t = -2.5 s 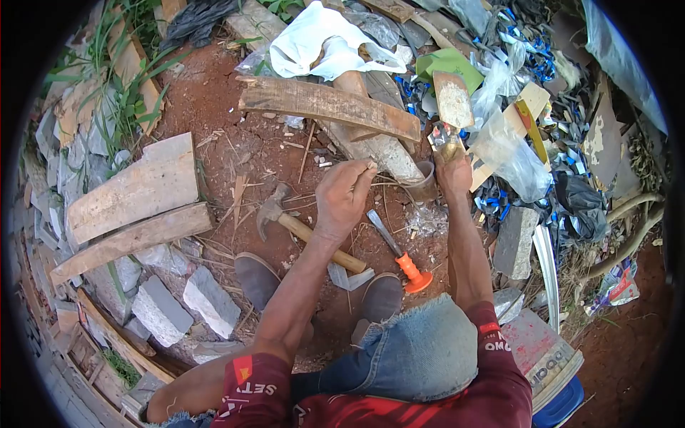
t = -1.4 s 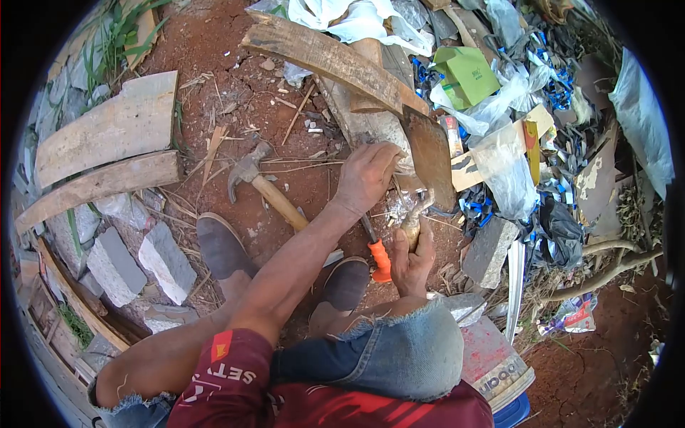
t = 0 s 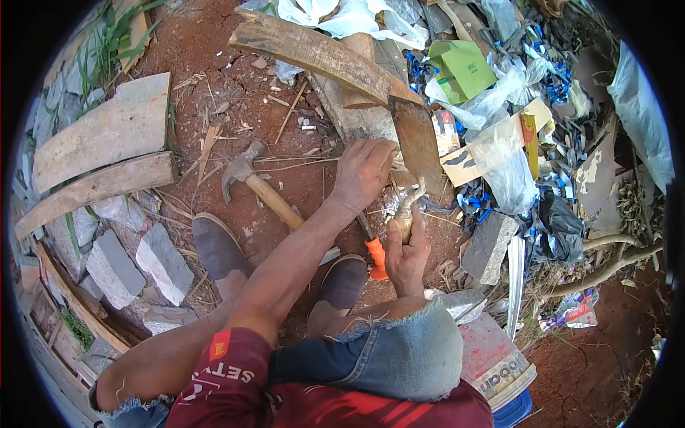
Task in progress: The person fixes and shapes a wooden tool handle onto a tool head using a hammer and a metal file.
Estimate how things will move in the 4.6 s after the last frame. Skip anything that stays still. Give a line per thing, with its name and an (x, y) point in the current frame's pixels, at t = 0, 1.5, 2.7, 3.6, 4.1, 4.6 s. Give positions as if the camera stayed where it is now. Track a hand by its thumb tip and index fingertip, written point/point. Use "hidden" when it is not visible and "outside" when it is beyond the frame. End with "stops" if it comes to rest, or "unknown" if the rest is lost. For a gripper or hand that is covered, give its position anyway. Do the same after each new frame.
rusty trowel with wooden handle: (420, 166) (418, 154) (544, 121) (432, 215) (412, 252) (412, 252)
small wooden wedge sliver: (395, 154) hidden hidden (303, 79) (357, 183) (376, 190)
left hand: (390, 156)/(392, 146) (392, 144)/(394, 133) (297, 118)/(268, 95) (300, 92)/(290, 84) (343, 188)/(344, 185) (273, 169)/(237, 167)
right hand: (389, 223)/(407, 206) (396, 212)/(416, 192) (466, 190)/(463, 166) (405, 245)/(405, 246) (362, 189)/(360, 177) (399, 185)/(387, 178)

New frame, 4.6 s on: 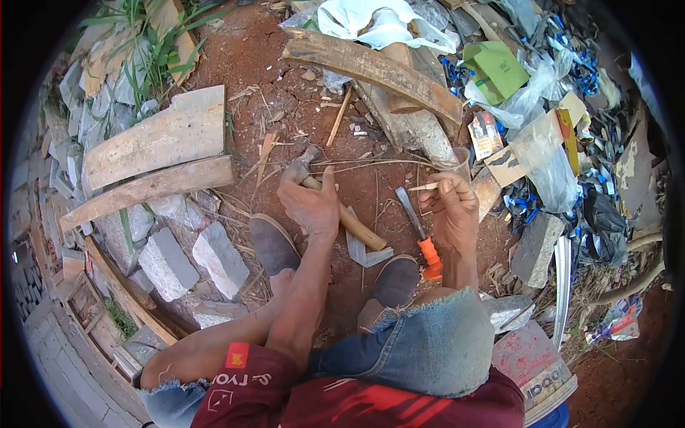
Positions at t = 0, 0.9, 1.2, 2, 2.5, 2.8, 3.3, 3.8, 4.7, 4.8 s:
claw hammer with wooden handle: (326, 198) (379, 212) (355, 206) (308, 214) (318, 196) (349, 199) (306, 259) (241, 179) (223, 195) (215, 197)
steel chisel with orange grip: (422, 238) (422, 238) (422, 238) (422, 238) (422, 238) (422, 238) (422, 238) (419, 236) (476, 119) (469, 112)
small wooden wedge sliver: (424, 187) (431, 187) (438, 186) (399, 192) hidden hidden hidden hidden hidden hidden
left hand: (328, 172)/(295, 169) (382, 183)/(370, 173) (395, 169)/(376, 144) (406, 177)/(387, 134) (406, 173)/(400, 126) (415, 174)/(410, 124) (381, 180)/(372, 136) (369, 142)/(362, 124) (363, 129)/(360, 113) (362, 132)/(359, 115)
right hand: (444, 181)/(434, 176) (442, 198)/(441, 187) (459, 203)/(466, 189) (420, 210)/(418, 193) (424, 193)/(413, 176) (438, 173)/(432, 157) (403, 166)/(402, 145) (416, 235)/(435, 220) (479, 159)/(489, 91) (485, 149)/(494, 72)

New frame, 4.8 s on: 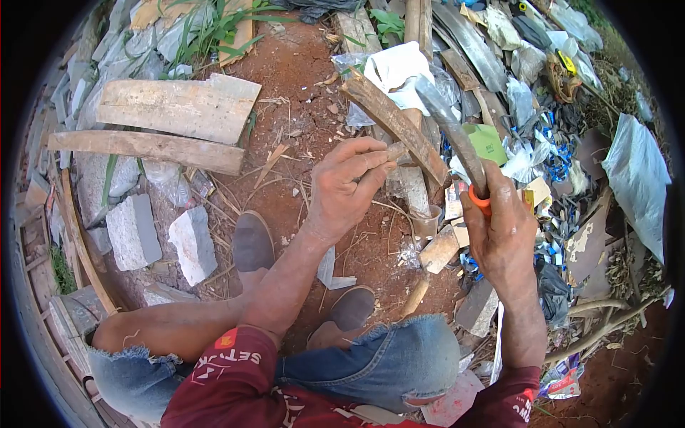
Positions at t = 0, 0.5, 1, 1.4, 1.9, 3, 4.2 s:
claw hammer with wooden handle: (382, 157) (380, 157) (377, 160) (376, 163) (373, 165) (378, 175) (377, 180)
steel chisel with orange grip: (471, 171) (451, 171) (433, 170) (477, 169) (425, 174) (505, 181) (493, 192)
left hand: (386, 167)/(389, 155) (382, 166)/(385, 154) (384, 168)/(384, 154) (386, 178)/(372, 148) (381, 178)/(369, 152) (384, 187)/(375, 163) (381, 193)/(370, 170)
right hand: (469, 198)/(490, 154) (468, 208)/(472, 164) (452, 211)/(457, 167) (477, 208)/(492, 166) (450, 223)/(453, 178) (476, 204)/(510, 167) (464, 209)/(492, 177)

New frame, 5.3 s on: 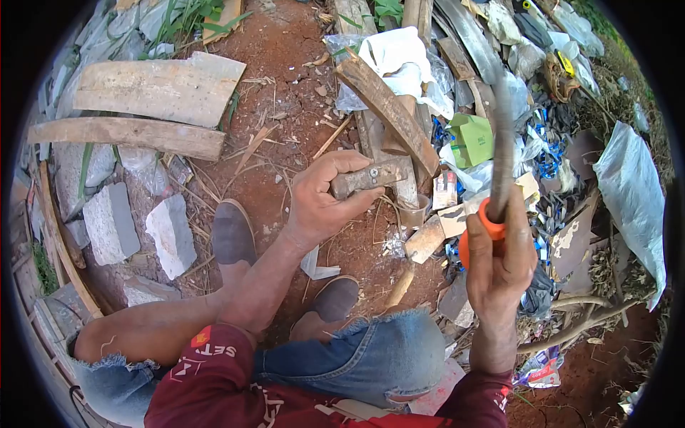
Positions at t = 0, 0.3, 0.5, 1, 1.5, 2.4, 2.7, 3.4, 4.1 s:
steel chisel with orange grip: (500, 187) (500, 197) (413, 190) (529, 207) (457, 187) (515, 217) (444, 212) (442, 208) (450, 212)
left hand: (373, 194)/(362, 168) (373, 196)/(361, 168) (372, 194)/(365, 167) (370, 187)/(357, 158) (363, 186)/(376, 159) (369, 184)/(350, 162) (369, 188)/(354, 166) (368, 178)/(352, 154) (371, 190)/(355, 166)
right hand: (471, 218)/(506, 175) (462, 226)/(499, 185) (430, 226)/(437, 184) (484, 218)/(524, 183) (440, 210)/(465, 174) (489, 233)/(507, 188) (423, 242)/(431, 206) (420, 234)/(432, 199) (428, 233)/(440, 201)

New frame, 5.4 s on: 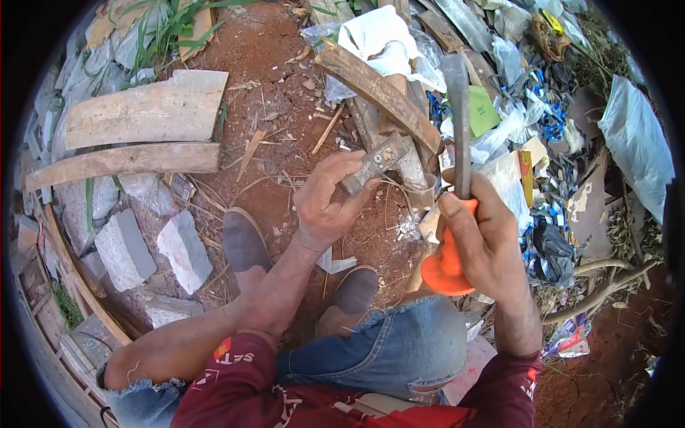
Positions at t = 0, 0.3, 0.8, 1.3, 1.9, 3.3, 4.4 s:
claw hammer with wooden handle: (375, 164) (371, 164) (380, 165) (349, 171) (315, 178) hidden hidden
steel chisel with orange grip: (461, 190) (457, 195) (434, 215) (431, 238) (428, 257) hidden hidden
left hand: (374, 184)/(357, 166) (373, 183)/(353, 165) (379, 181)/(363, 145) unknown
right hand: (444, 201)/(444, 184) (429, 205)/(438, 189) (421, 232)/(424, 222) unknown

